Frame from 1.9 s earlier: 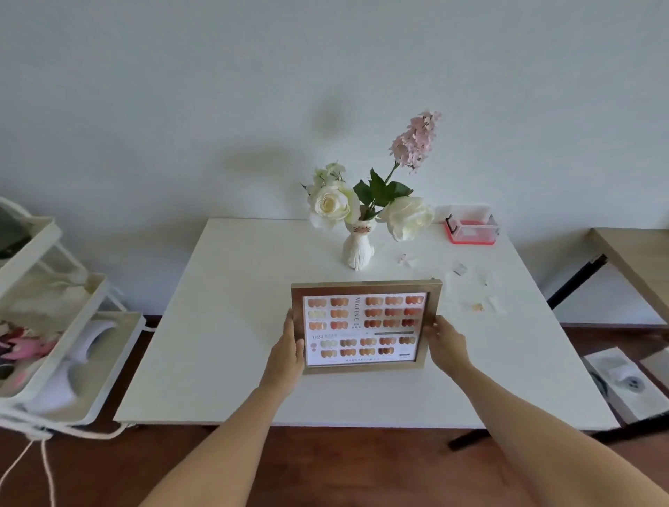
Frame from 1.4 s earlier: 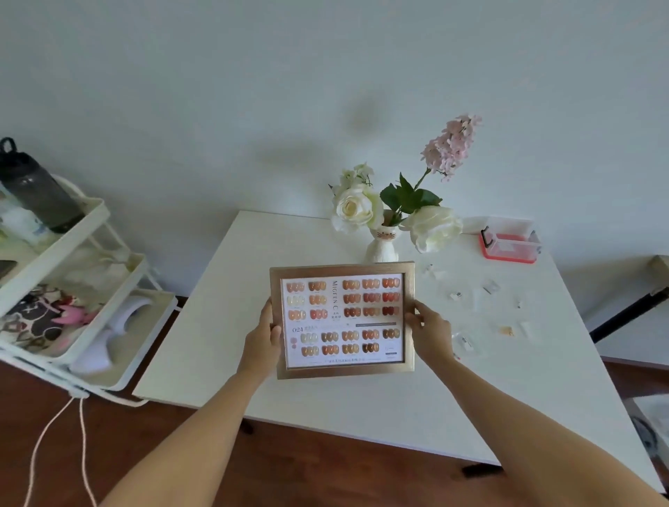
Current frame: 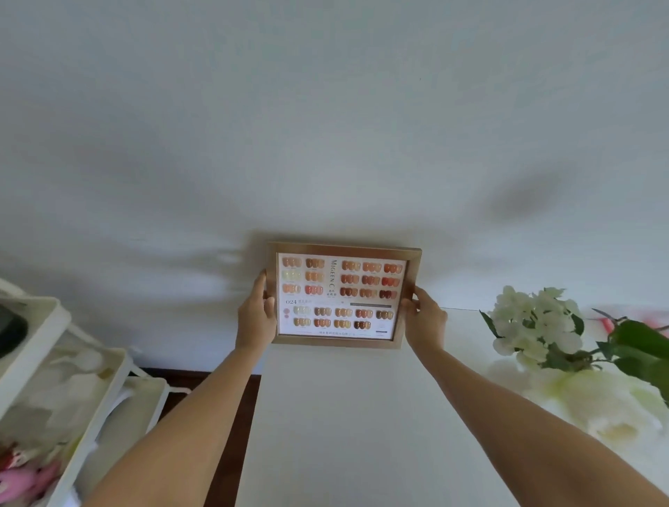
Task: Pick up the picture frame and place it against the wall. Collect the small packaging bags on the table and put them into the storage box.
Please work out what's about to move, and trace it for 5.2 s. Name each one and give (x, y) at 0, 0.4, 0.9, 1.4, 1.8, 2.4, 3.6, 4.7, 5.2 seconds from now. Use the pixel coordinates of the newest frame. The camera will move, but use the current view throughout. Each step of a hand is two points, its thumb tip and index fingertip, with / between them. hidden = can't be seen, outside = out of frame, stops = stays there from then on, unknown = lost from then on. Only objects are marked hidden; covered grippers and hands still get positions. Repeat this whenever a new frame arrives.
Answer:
framed nail color chart: (341, 296) (339, 284) (341, 286) (335, 274) stops
small clear bag of dark charms: (615, 476) (615, 476) (615, 476) (615, 476) (615, 476) (615, 476) outside (641, 334) (641, 334)
left hand: (270, 294)/(266, 269) (274, 287)/(269, 262) (277, 295)/(262, 264) (306, 343)/(293, 303) (423, 451)/(404, 407) outside/(577, 474) outside (659, 333)/(649, 316) (637, 440)/(614, 404)
right hand: (412, 302)/(409, 285) (410, 292)/(408, 279) (405, 295)/(416, 281) (419, 368)/(431, 342) (547, 482)/(546, 446) outside outside outside outside

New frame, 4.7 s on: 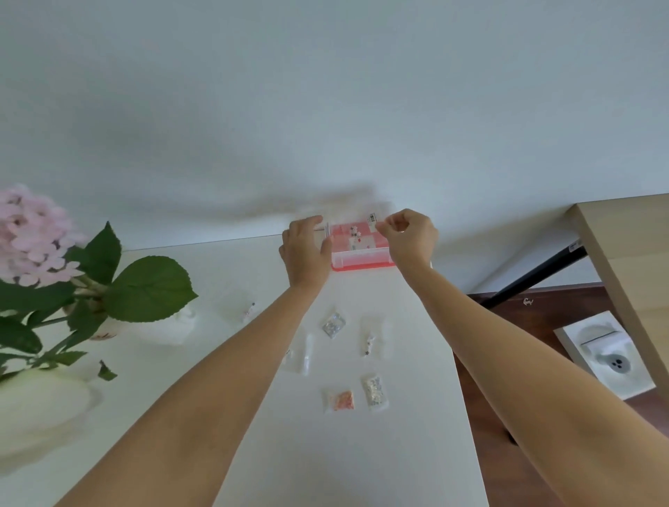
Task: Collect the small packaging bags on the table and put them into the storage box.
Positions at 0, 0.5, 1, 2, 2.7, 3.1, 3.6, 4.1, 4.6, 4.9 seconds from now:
clear bag of metallic charms: (371, 225) (368, 242) (368, 242) hidden hidden hidden hidden hidden hidden hidden
shiny clear bag with tiny charms: (243, 310) (243, 310) (243, 310) (243, 310) (243, 310) (246, 311) (249, 311) (252, 334) (268, 393) (267, 393)
clear zip bag: (303, 353) (303, 353) (284, 375) (362, 218) (353, 239) hidden hidden hidden hidden hidden
tiny bag of silver rhinestones: (333, 323) (333, 323) (333, 323) (333, 323) (333, 323) (333, 323) (332, 330) (333, 363) (333, 406) (333, 407)
small clear bag with dark studs: (372, 340) (372, 340) (372, 340) (383, 348) (369, 217) hidden hidden hidden hidden hidden
tiny bag of white pearls: (374, 391) (374, 391) (372, 386) (377, 332) (379, 203) hidden hidden hidden hidden hidden
left hand: (328, 239)/(321, 221) (289, 356)/(281, 323) (290, 386)/(272, 364) (324, 218)/(341, 210) (319, 238)/(328, 220) (270, 290)/(244, 274) (254, 314)/(242, 288) (245, 323)/(243, 312) (267, 380)/(267, 349) (266, 377)/(272, 358)
right hand: (379, 223)/(384, 226) (375, 337)/(382, 332) (369, 396)/(378, 389) (377, 344)/(379, 328) (372, 212)/(385, 204) (349, 239)/(356, 231) (341, 331)/(337, 313) (341, 375)/(343, 363) (347, 407)/(343, 390) (347, 405)/(345, 396)

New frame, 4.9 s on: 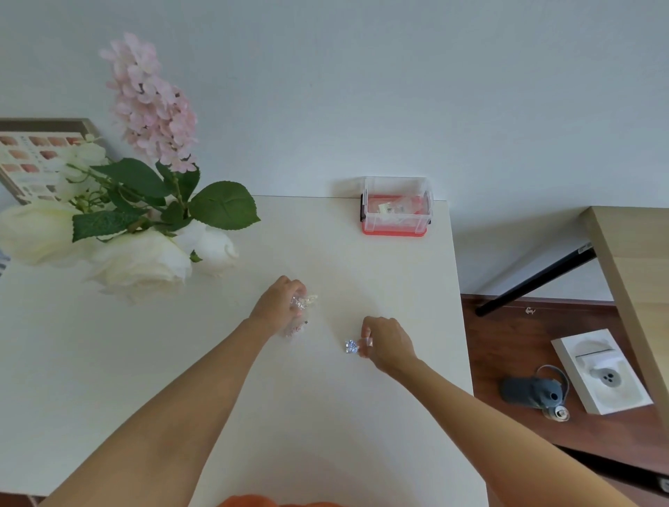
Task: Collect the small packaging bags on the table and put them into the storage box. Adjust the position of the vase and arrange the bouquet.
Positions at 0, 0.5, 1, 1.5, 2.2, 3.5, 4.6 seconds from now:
white cat vase with bouquet: (167, 227) (167, 227) (167, 227) (167, 227) (167, 227) (182, 223) (205, 175)
shiny clear bag with tiny charms: (296, 325) (294, 327) (346, 248) (389, 203) hidden hidden hidden
tiny bag of pale beads: (304, 301) (309, 303) (350, 227) (389, 187) hidden hidden hidden
tiny bag of silver rhinestones: (352, 345) (367, 333) (394, 253) (420, 186) hidden hidden hidden
tiny bag of orange pieces: (367, 342) (380, 331) hidden hidden hidden hidden hidden
left hand: (296, 312)/(303, 297) (298, 307)/(307, 294) (349, 235)/(343, 235) (394, 184)/(387, 186) (353, 258)/(346, 246) (191, 274)/(184, 249) (208, 226)/(200, 203)
right hand: (365, 343)/(364, 336) (378, 336)/(377, 327) (400, 261)/(401, 263) (426, 189)/(425, 194) (401, 226)/(405, 213) (205, 275)/(223, 247) (221, 227)/(230, 202)

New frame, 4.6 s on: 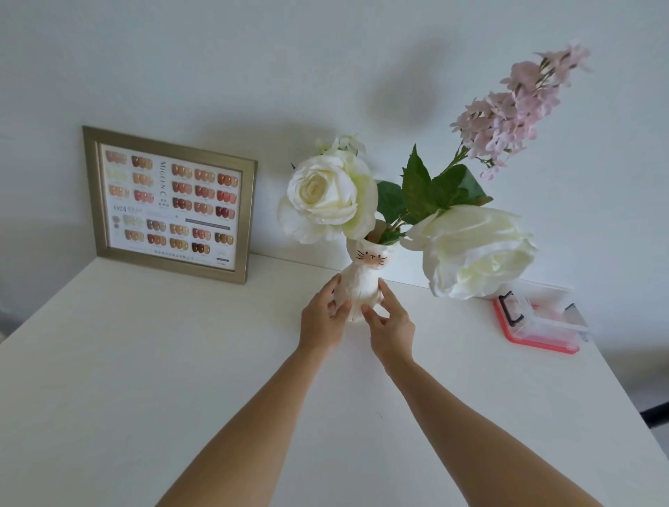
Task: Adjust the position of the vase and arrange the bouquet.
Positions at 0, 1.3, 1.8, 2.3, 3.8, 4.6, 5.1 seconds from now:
white cat vase with bouquet: (373, 243) (417, 236) (393, 197) (389, 203) (382, 204) (384, 205) (380, 213)
left hand: (348, 302)/(338, 273) (328, 198)/(263, 160) (355, 147)/(332, 117) (340, 143)/(330, 125) (378, 168)/(351, 136) (401, 212)/(357, 99) (277, 121)/(300, 161)
right hand: (365, 306)/(380, 278) (553, 248)/(530, 234) (480, 160)/(475, 153) (475, 191)/(452, 185) (412, 139)/(411, 136) (405, 187)/(407, 200) (410, 188)/(410, 187)

